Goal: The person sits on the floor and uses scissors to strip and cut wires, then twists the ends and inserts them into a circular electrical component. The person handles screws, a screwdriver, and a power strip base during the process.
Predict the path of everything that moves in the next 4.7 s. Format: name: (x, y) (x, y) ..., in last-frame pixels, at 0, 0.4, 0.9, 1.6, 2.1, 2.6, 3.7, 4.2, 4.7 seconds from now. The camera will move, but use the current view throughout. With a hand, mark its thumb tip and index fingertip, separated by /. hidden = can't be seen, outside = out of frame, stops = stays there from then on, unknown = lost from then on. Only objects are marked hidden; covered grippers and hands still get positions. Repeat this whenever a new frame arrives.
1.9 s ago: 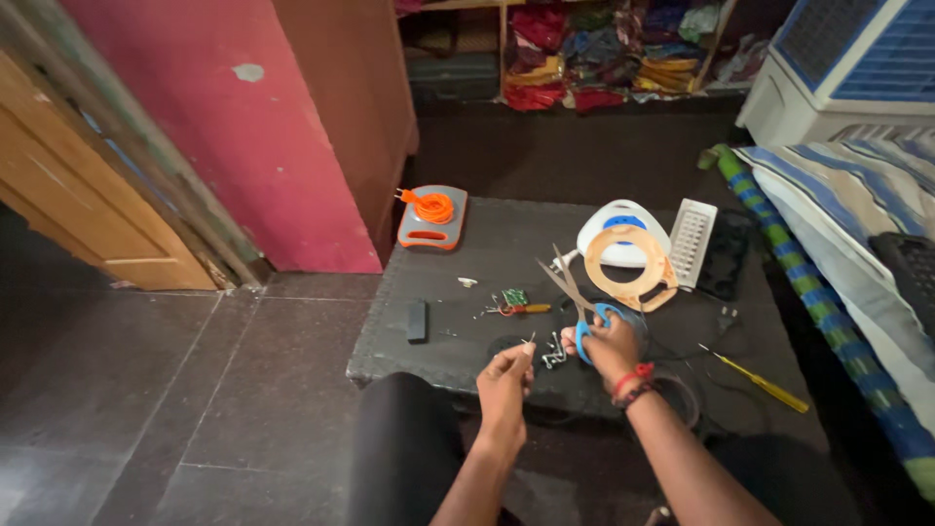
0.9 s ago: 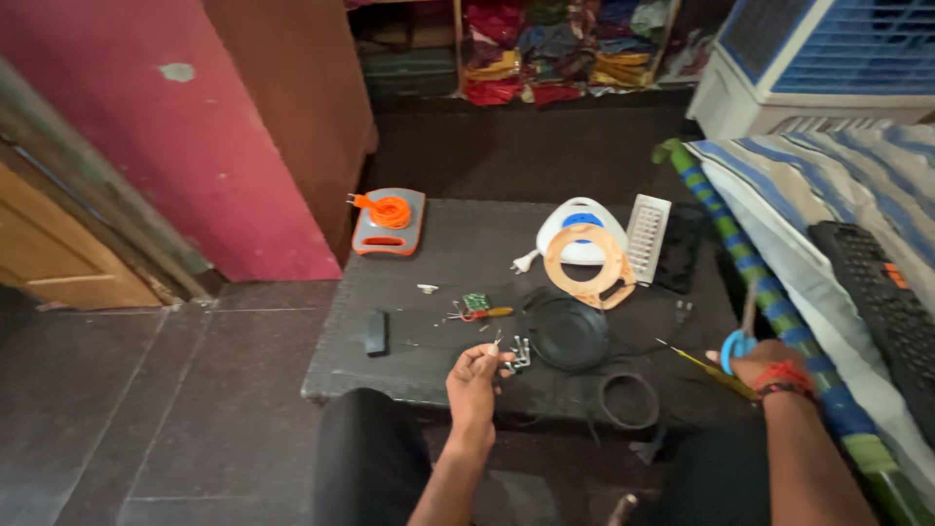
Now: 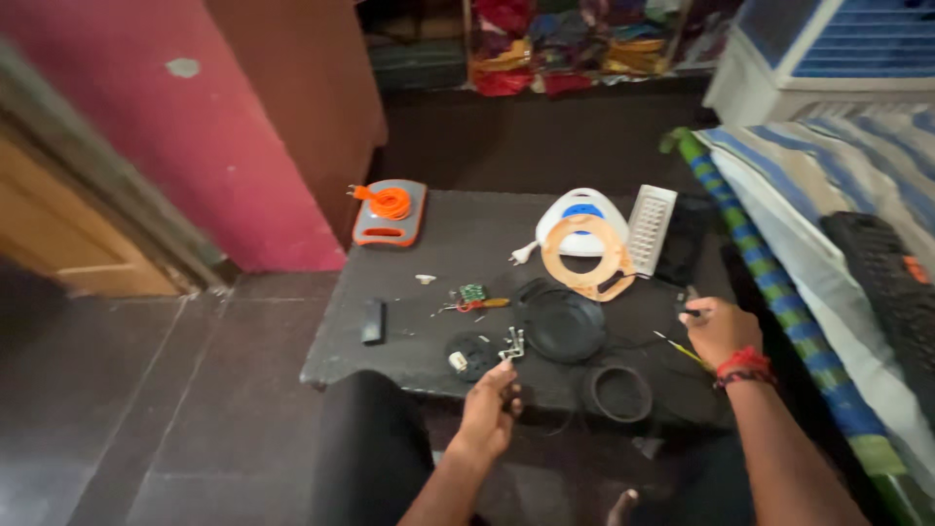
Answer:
black power cord with stripped wire ends: (510, 362) (499, 357) (484, 373) (598, 313) (601, 307) (595, 317) (548, 371) (531, 384) (527, 376)
round dark socket plate: (470, 357) (470, 357) (470, 357) (470, 357) (470, 357) (483, 357) (434, 358) (499, 358) (498, 346)
left hand: (506, 366)/(509, 367) (497, 365)/(507, 360) (477, 378)/(470, 372) (459, 406)/(450, 390) (463, 354)/(433, 331) (474, 370)/(451, 337) (448, 365)/(420, 356) (495, 374)/(492, 369) (487, 357)/(498, 342)
right hand: (683, 319)/(692, 309) (506, 358)/(499, 357) (495, 371)/(489, 373) (606, 297)/(604, 305) (611, 288)/(606, 293) (595, 294)/(588, 294) (552, 372)/(557, 366) (537, 385)/(537, 371) (531, 373)/(528, 365)

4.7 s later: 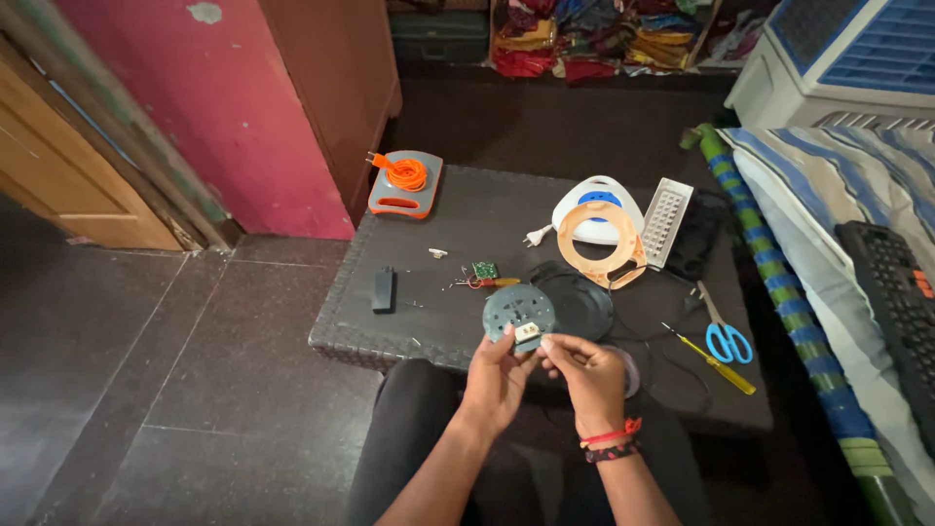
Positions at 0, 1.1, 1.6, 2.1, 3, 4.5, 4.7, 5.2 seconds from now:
black power cord with stripped wire ends: (544, 348) (551, 361) (550, 369) (536, 356) (527, 360) (537, 356) (531, 358) (530, 361)
round dark socket plate: (519, 317) (523, 322) (464, 332) stops
left hand: (507, 327)/(518, 314) (515, 336)/(516, 331) (463, 343)/(433, 327) (522, 367)/(529, 326) (523, 354)/(522, 354) (528, 361)/(527, 339) (524, 357)/(524, 351) (525, 362)/(522, 357)
right hand: (548, 345)/(545, 338) (552, 351)/(549, 348) (552, 345)/(550, 340) (541, 351)/(537, 352) (530, 365)/(526, 366) (543, 359)/(538, 361) stops

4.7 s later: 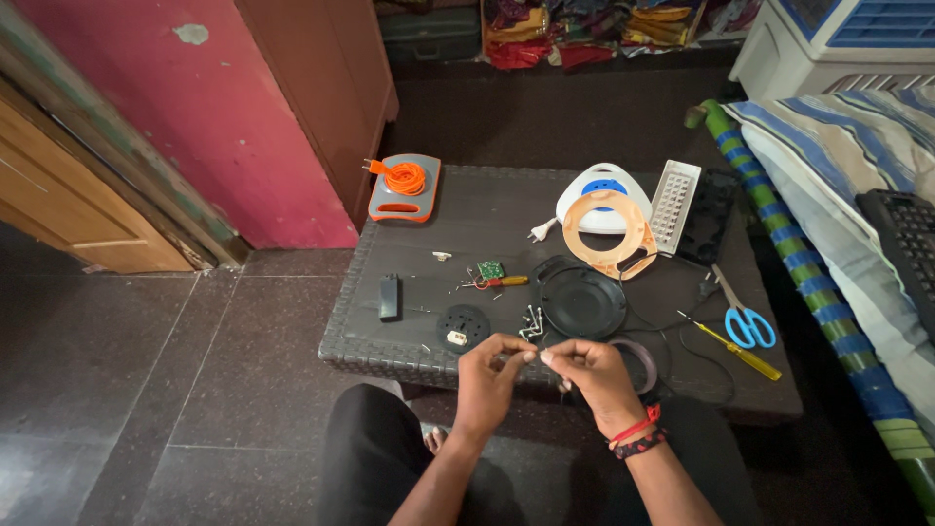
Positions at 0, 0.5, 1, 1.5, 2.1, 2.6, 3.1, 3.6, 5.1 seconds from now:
black power cord with stripped wire ends: (539, 354) (539, 357) (536, 354) (532, 360) (526, 373) (529, 365) (545, 350) (540, 357) (538, 352)
left hand: (532, 353)/(531, 347) (533, 359)/(529, 354) (529, 351)/(528, 350) (523, 356)/(522, 354) (517, 368)/(520, 379) (515, 356)/(522, 371) (533, 353)/(533, 337) (530, 356)/(530, 350) (532, 351)/(532, 347)
right hand: (549, 359)/(545, 361) (546, 356)/(542, 355) (545, 357)/(543, 356) (541, 361)/(540, 360) (534, 376)/(536, 369) (541, 365)/(541, 361) (556, 352)/(550, 352) (549, 359)/(545, 360) (546, 352)/(539, 349)

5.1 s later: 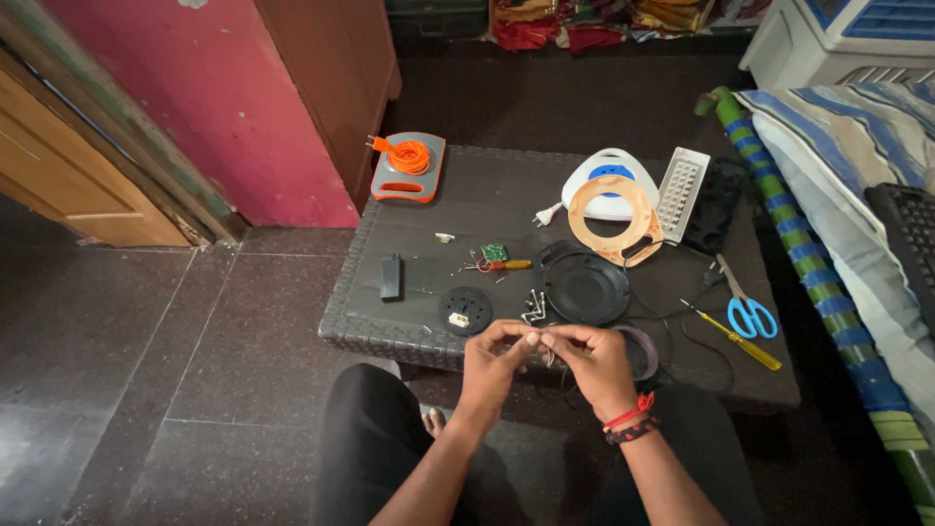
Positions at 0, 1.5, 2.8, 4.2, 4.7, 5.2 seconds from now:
blue-handled scissors: (742, 302) (740, 293) (539, 396) (540, 369) stops
black power cord with stripped wire ends: (539, 338) (563, 326) (494, 309) (522, 321) (529, 320) (521, 323)
left hand: (533, 336)/(534, 333) (546, 322)/(549, 327) (486, 312)/(492, 313) (518, 324)/(509, 319) stops
right hand: (547, 337)/(540, 334) (737, 314)/(765, 313) (523, 433)/(557, 447) (531, 386)/(566, 423) (534, 384)/(562, 417) (530, 390)/(556, 414)

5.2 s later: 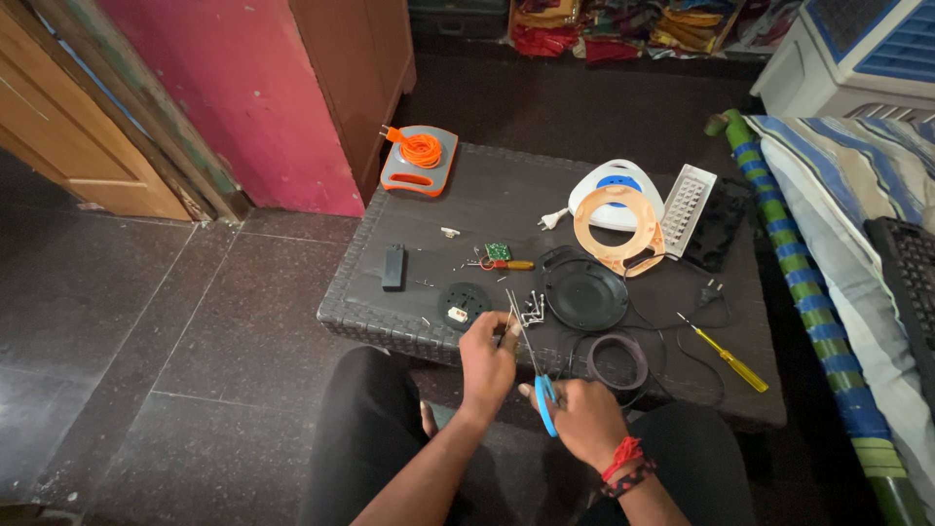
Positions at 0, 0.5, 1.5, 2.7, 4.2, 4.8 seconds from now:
blue-handled scissors: (536, 370) (532, 370) (533, 370) (617, 331) (580, 328) (563, 323)
black power cord with stripped wire ends: (522, 324) (516, 328) (516, 325) (551, 345) (535, 335) (540, 332)
left hand: (517, 328)/(513, 324) (513, 325)/(510, 326) (513, 322)/(515, 336) (547, 348)/(542, 341) (523, 336)/(520, 330) (524, 336)/(525, 330)
right hand: (526, 390)/(549, 416) (521, 391)/(551, 414) (520, 390)/(550, 414) (568, 346)/(594, 337) (550, 347)/(580, 335) (552, 333)/(585, 323)

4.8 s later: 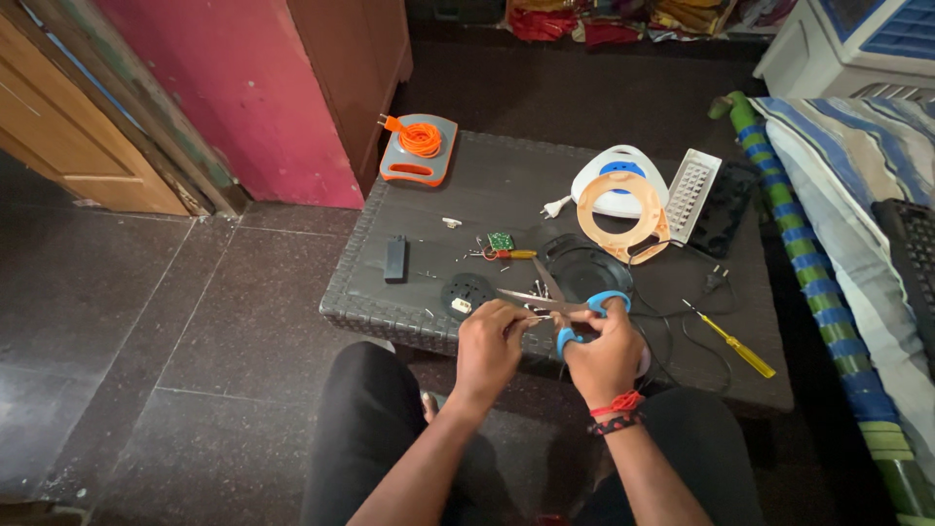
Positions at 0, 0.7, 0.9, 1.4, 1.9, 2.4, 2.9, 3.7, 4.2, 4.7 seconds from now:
blue-handled scissors: (567, 307) (665, 294) (672, 307) (544, 267) (530, 278) (541, 276) (545, 272) (550, 275) (539, 298) (536, 361)
black power cord with stripped wire ends: (544, 317) (424, 300) (421, 287) (481, 293) (501, 301) (516, 303) (517, 298) (466, 293) (480, 293) (489, 294)
left hand: (527, 321)/(528, 315) (403, 276)/(399, 274) (422, 286)/(417, 282) (478, 298)/(471, 295) (495, 305)/(492, 300) (504, 308)/(504, 301) (498, 304)/(501, 299) (464, 299)/(457, 296) (475, 298)/(474, 300) (481, 301)/(485, 287)
right hand: (555, 317)/(589, 307) (632, 296)/(653, 294) (636, 307)/(669, 310) (520, 281)/(532, 281) (514, 294)/(536, 286) (535, 300)/(551, 288) (539, 296)/(560, 278) (545, 298)/(567, 296) (519, 305)/(541, 342) (524, 384)/(575, 407)

